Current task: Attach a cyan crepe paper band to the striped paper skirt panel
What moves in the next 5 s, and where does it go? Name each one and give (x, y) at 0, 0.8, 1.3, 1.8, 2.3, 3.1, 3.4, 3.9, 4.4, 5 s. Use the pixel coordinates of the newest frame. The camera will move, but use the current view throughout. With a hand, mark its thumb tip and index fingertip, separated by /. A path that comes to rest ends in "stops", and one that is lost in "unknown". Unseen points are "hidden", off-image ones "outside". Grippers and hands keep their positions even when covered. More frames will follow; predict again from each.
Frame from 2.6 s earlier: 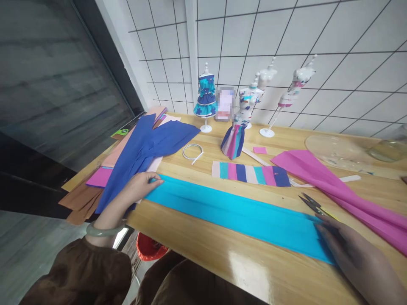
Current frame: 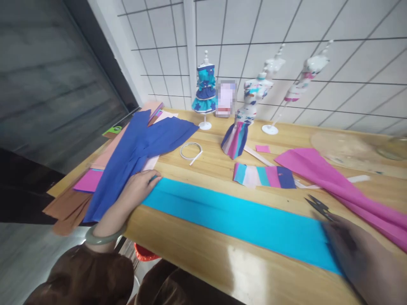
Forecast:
cyan crepe paper strip: (228, 215) (225, 212) (226, 213) (225, 212) (225, 212) (221, 214) (209, 209) (216, 214) (212, 214) (217, 212)
left hand: (162, 178)/(162, 179) (161, 177)/(161, 174) (160, 176)/(160, 168) (159, 176)/(161, 167) (157, 177)/(159, 165) (165, 180)/(174, 170) (278, 258)/(265, 211) (206, 221)/(196, 190) (171, 201)/(153, 184) (206, 219)/(206, 196)
right hand: (325, 230)/(322, 221) (326, 225)/(325, 213) (327, 226)/(325, 214) (329, 226)/(324, 213) (327, 228)/(320, 215) (309, 236)/(282, 216) (307, 237)/(284, 217) (312, 246)/(288, 222) (308, 241)/(284, 221) (236, 246)/(235, 215)

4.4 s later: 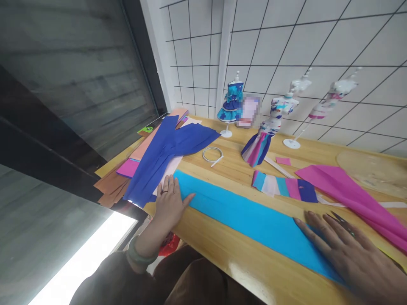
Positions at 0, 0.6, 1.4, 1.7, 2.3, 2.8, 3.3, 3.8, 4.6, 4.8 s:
cyan crepe paper strip: (232, 210) (236, 210) (239, 208) (239, 208) (239, 208) (241, 206) (237, 205) (235, 205) (228, 206) (228, 206)
black and yellow thread snips: (347, 226) (347, 226) (347, 226) (369, 234) outside outside outside outside (396, 289) (385, 276)
left hand: (193, 194)/(178, 177) (224, 215)/(225, 195) (225, 214)/(225, 196) (278, 225)/(273, 209) (313, 236)/(302, 225) (313, 230)/(305, 227) (315, 230)/(304, 227) (315, 229)/(305, 227) (349, 251)/(354, 242) (342, 244)/(341, 242)
right hand: (329, 250)/(303, 226) (252, 243)/(253, 216) (361, 284)/(356, 255) (376, 254)/(359, 234) outside/(402, 266) outside/(399, 286) (398, 285)/(377, 265) (400, 283)/(380, 264) (399, 288)/(362, 288) (388, 277)/(350, 272)

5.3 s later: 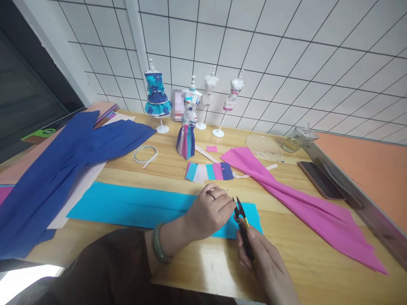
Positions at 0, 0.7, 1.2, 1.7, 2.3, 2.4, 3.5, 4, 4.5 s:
black and yellow thread snips: (243, 224) (244, 225) (241, 222) (237, 216) (240, 220) (239, 220) (283, 217) (286, 225) (290, 235)
left hand: (232, 206)/(233, 209) (230, 203)/(236, 204) (234, 207)/(234, 208) (229, 202)/(229, 207) (233, 202)/(233, 204) (233, 203)/(233, 205) (215, 177)/(217, 186) (237, 204)/(227, 211) (236, 212)/(228, 221)
right hand: (247, 228)/(239, 248) (249, 226)/(235, 231) (242, 226)/(235, 242) (236, 227)/(230, 228) (241, 225)/(237, 242) (240, 225)/(236, 242) (281, 231)/(279, 216) (261, 226)/(258, 211) (243, 212)/(241, 217)

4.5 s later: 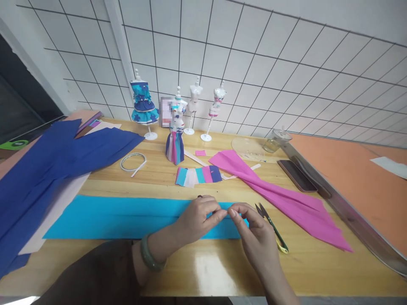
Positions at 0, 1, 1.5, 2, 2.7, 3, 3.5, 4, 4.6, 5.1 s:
black and yellow thread snips: (272, 228) (272, 228) (272, 228) (275, 224) (278, 223) (277, 225) (279, 226) (278, 228) (273, 222) (266, 220)
left hand: (225, 212)/(218, 221) (220, 212)/(228, 212) (224, 218)/(227, 216) (229, 224)/(226, 216) (231, 216)/(228, 207) (231, 217)/(227, 204) (231, 214)/(227, 202) (230, 214)/(228, 203) (230, 213)/(230, 211) (229, 210)/(232, 203)
right hand: (231, 211)/(229, 216) (267, 170)/(267, 169) (276, 178)/(275, 179) (269, 228)/(268, 214) (273, 224)/(266, 217) (266, 227)/(261, 219) (268, 229)/(260, 222) (269, 232)/(261, 224) (267, 228)/(260, 217) (261, 225)/(254, 216)

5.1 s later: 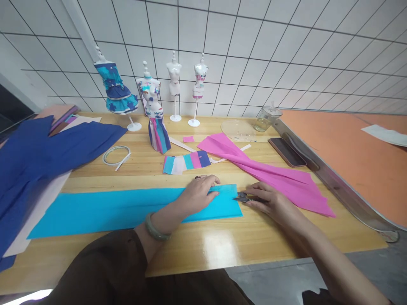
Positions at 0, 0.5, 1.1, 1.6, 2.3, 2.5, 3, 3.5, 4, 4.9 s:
black and yellow thread snips: (247, 197) (243, 199) (242, 199) (240, 199) (239, 200) (239, 200) (235, 201) (234, 201) (233, 201) (229, 199)
right hand: (249, 203)/(242, 195) (245, 203)/(237, 194) (244, 203)/(236, 194) (245, 203)/(236, 195) (245, 203)/(237, 197) (246, 203)/(237, 196) (241, 203)/(233, 197) (241, 203)/(234, 200) (242, 204)/(235, 201) (237, 203)/(231, 199)

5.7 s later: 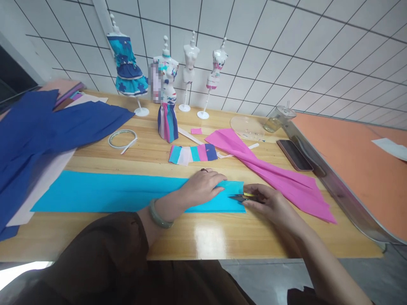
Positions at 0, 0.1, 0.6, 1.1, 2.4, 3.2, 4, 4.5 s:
black and yellow thread snips: (245, 198) (246, 197) (242, 196) (240, 196) (239, 196) (235, 196) stops
right hand: (245, 201)/(242, 189) (245, 202)/(243, 193) (239, 199)/(237, 194) (236, 198)/(235, 197) (238, 198)/(240, 198) (233, 198)/(240, 202) (232, 200)/(229, 195) (231, 200)/(226, 194)

